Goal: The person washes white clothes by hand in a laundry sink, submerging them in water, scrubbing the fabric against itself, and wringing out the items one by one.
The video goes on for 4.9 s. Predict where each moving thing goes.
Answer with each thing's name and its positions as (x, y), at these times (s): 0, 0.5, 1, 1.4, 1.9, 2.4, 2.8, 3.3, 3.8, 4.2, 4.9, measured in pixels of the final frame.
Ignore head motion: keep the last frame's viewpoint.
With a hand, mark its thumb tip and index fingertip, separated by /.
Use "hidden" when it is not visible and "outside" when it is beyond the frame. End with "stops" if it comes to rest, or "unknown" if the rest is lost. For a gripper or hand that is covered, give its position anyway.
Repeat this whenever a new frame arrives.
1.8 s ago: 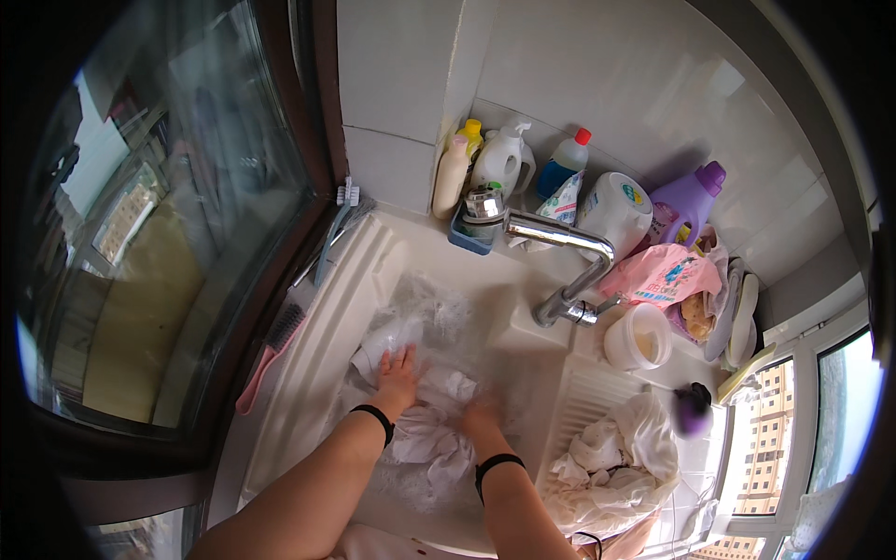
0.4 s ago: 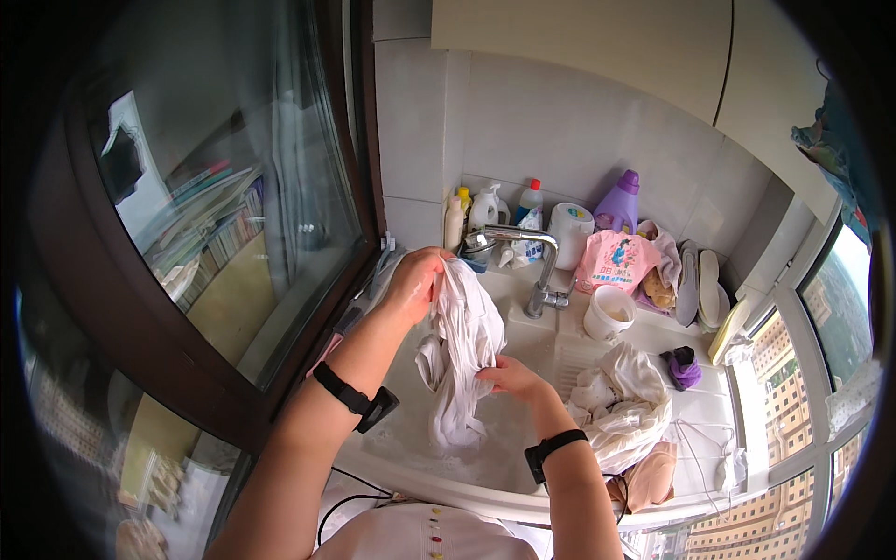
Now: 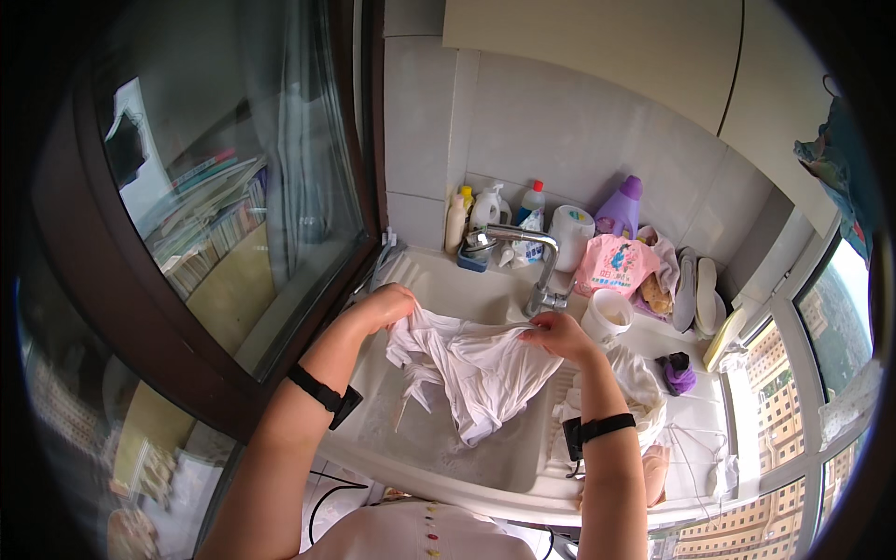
white garment with straps: (473, 364) (438, 370) (460, 378) (479, 367) (448, 395) (463, 402) (445, 374) (435, 356) (468, 357) (459, 333) (448, 369)
left hand: (408, 309)/(416, 314) (433, 325)/(444, 329) (405, 341)/(410, 347) (421, 352)/(422, 365) (441, 371)/(442, 361) (418, 430)/(420, 424) (428, 344)/(429, 338) (412, 307)/(403, 312) (456, 327)/(442, 327) (467, 275)/(464, 283) (407, 343)/(399, 329)
right hand: (524, 336)/(526, 331) (466, 393)/(472, 389) (532, 362)/(532, 359) (539, 322)/(525, 302) (473, 411)/(480, 406) (507, 368)/(518, 369) (500, 366)/(507, 360) (505, 329)/(496, 335) (517, 328)/(520, 332) (456, 353)/(459, 350) (532, 351)/(535, 343)

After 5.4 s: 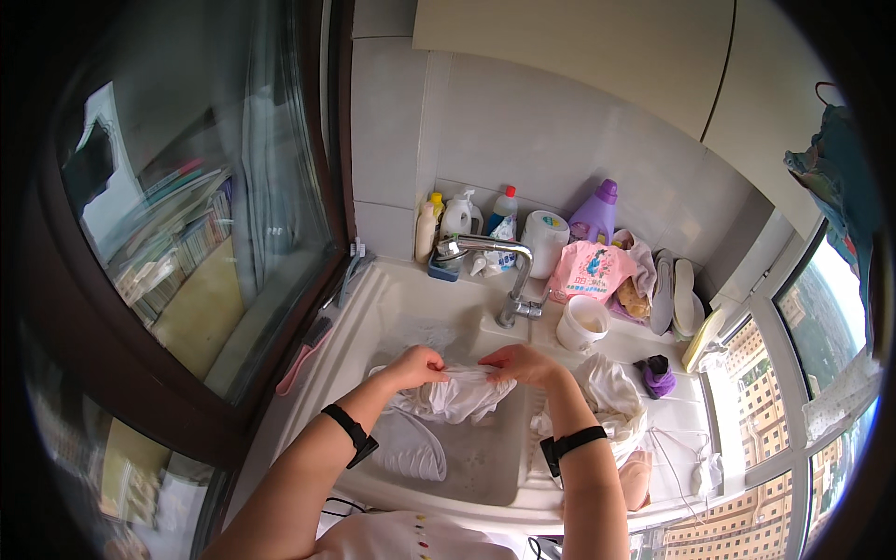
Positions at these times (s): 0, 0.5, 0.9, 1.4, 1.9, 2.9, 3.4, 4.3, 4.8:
white garment with straps: (451, 395) (421, 377) (401, 365) (405, 393) (397, 400) (414, 400) (406, 389) (406, 369) (421, 371)
left hand: (445, 379)/(439, 374) (370, 293)/(368, 292) (338, 288)/(339, 284) (440, 425)/(447, 414) (407, 424)/(406, 412) (401, 404)/(403, 389) (430, 372)/(435, 378) (441, 360)/(440, 364) (441, 360)/(443, 365)
right hand: (490, 382)/(482, 366) (509, 366)/(507, 370) (519, 336)/(520, 335) (451, 410)/(458, 394) (480, 379)/(488, 375) (466, 408)/(469, 407) (450, 401)/(448, 400) (459, 359)/(457, 362) (461, 370)/(461, 374)

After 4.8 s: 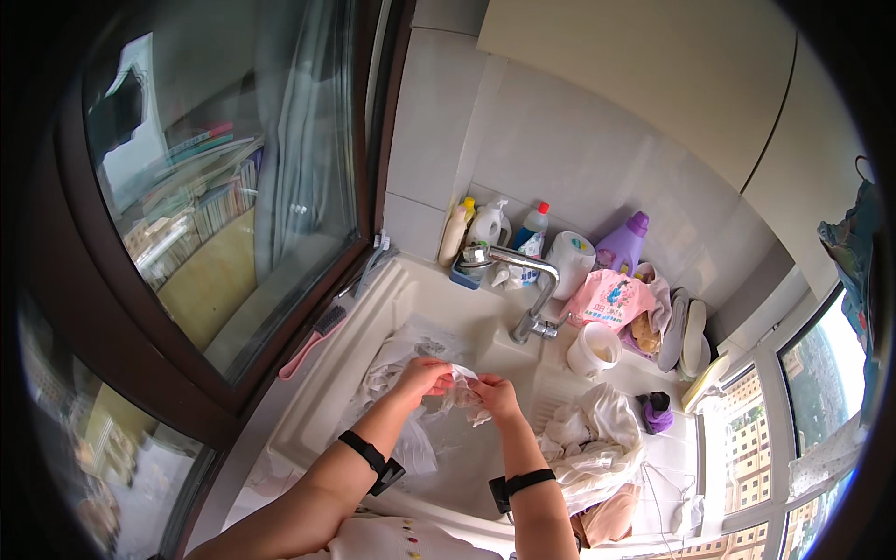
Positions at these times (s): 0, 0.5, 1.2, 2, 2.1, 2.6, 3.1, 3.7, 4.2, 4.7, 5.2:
white garment with straps: (427, 375) (402, 385) (411, 374) (441, 372) (442, 363) (440, 378) (438, 378) (424, 367) (432, 378) (432, 375) (458, 360)
left hand: (449, 367)/(449, 372) (446, 419)/(445, 424) (411, 391)/(408, 397) (457, 327)/(460, 333) (462, 305)/(467, 308) (466, 355)/(449, 340) (458, 364)/(461, 366) (462, 375)/(459, 378) (451, 358)/(457, 366) (449, 362)/(449, 368) (466, 301)/(464, 304)
right hand: (467, 379)/(466, 383) (457, 402)/(456, 398) (432, 398)/(436, 394) (464, 345)/(466, 355) (472, 331)/(472, 342) (484, 352)/(483, 340) (475, 364)/(471, 367) (467, 361)/(469, 372) (475, 358)/(470, 369) (473, 393)/(475, 394) (505, 315)/(502, 319)

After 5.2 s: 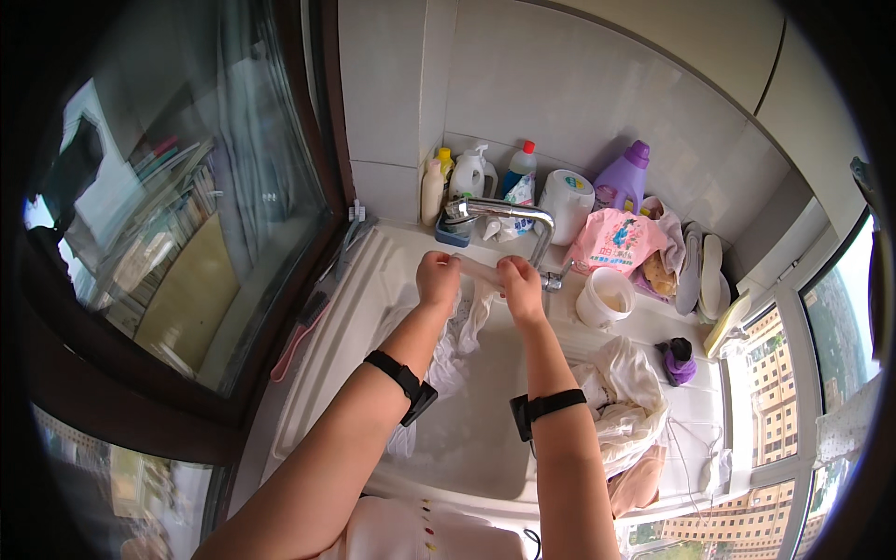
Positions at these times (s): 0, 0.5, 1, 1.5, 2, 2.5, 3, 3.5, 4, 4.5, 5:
white garment with straps: (455, 329) (421, 357) (424, 346) (420, 361) (429, 340) (426, 353) (437, 354) (416, 356) (422, 366) (425, 388) (427, 383)
left hand: (455, 263)/(454, 266) (450, 393)/(444, 398) (430, 370)/(428, 362) (447, 375)/(445, 373) (459, 338)/(462, 342) (485, 394)/(493, 390) (454, 360)/(459, 356) (415, 375)/(385, 366) (407, 351)/(428, 366) (421, 372)/(425, 379) (402, 367)/(409, 380)
right hand: (499, 273)/(497, 277) (468, 403)/(471, 399) (465, 376)/(471, 373) (454, 387)/(459, 382) (476, 329)/(469, 335) (472, 353)/(461, 357) (467, 353)/(473, 363) (433, 403)/(438, 381) (413, 371)/(419, 360) (454, 362)/(471, 361) (441, 382)/(459, 366)

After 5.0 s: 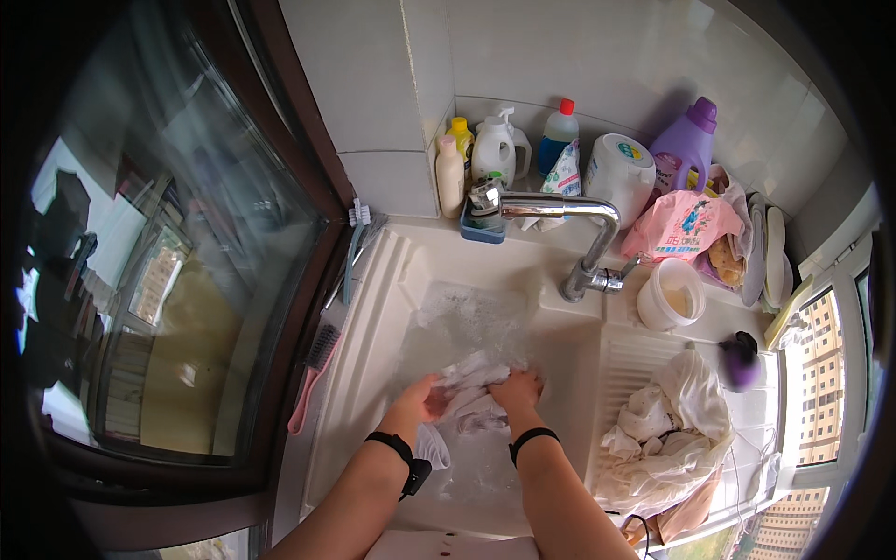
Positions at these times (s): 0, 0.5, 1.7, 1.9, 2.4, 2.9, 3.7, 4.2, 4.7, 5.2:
white garment with straps: (469, 392) (450, 389) (480, 404) (505, 383) (498, 384) (512, 376) (514, 374) (494, 403) (489, 378) (492, 269)
left hand: (441, 375)/(449, 388) (444, 371)/(458, 374) (470, 404)/(463, 385) (463, 378)/(445, 369) (440, 392)/(437, 384) (449, 400)/(452, 353) (448, 386)/(437, 369) (441, 364)/(432, 343) (473, 363)/(476, 358) (444, 195)/(484, 187)
right hand: (485, 391)/(504, 370) (439, 397)/(449, 391) (498, 398)/(495, 371) (516, 370)/(511, 352) (497, 402)/(501, 389) (460, 417)/(471, 394) (498, 421)/(495, 409) (484, 391)/(488, 379) (494, 306)/(500, 288) (502, 386)/(533, 329)

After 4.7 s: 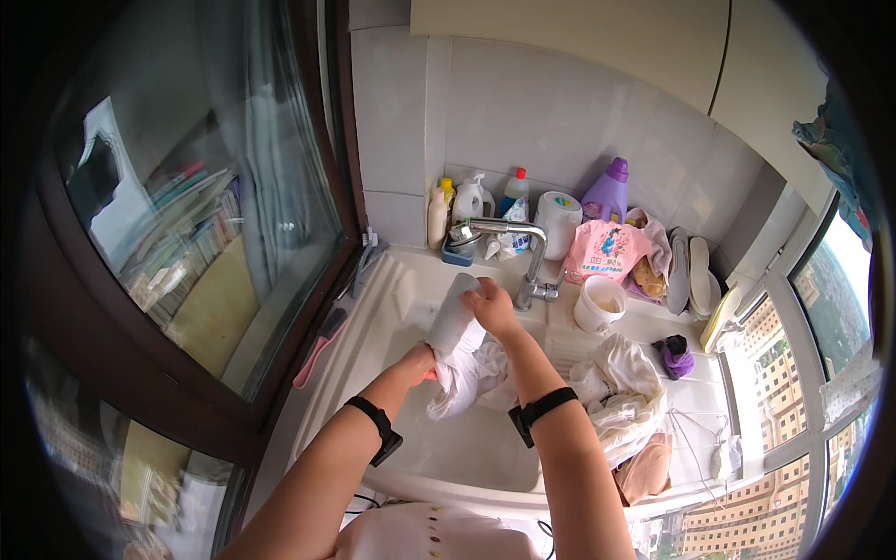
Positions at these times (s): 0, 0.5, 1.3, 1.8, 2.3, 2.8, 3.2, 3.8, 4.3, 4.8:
white garment with straps: (462, 357) (468, 266) (476, 275) (449, 363) (450, 386) (458, 397) (454, 403) (450, 395) stops
left hand: (450, 348)/(452, 351) (452, 194)/(468, 196) (486, 349)/(466, 310) (433, 374)/(429, 355) (440, 423)/(445, 377) (440, 423)/(447, 383) (437, 404)/(442, 386) (435, 424)/(447, 388) (450, 398)/(448, 388) (435, 378)/(430, 356)
right hand: (468, 293)/(472, 286) (471, 381)/(496, 339) (489, 208)/(490, 197) (508, 333)/(507, 332) (470, 422)/(476, 385) (475, 413)/(483, 393) (475, 399)/(475, 403) (466, 420)/(471, 388) (462, 396)/(466, 389) (476, 382)/(496, 376)

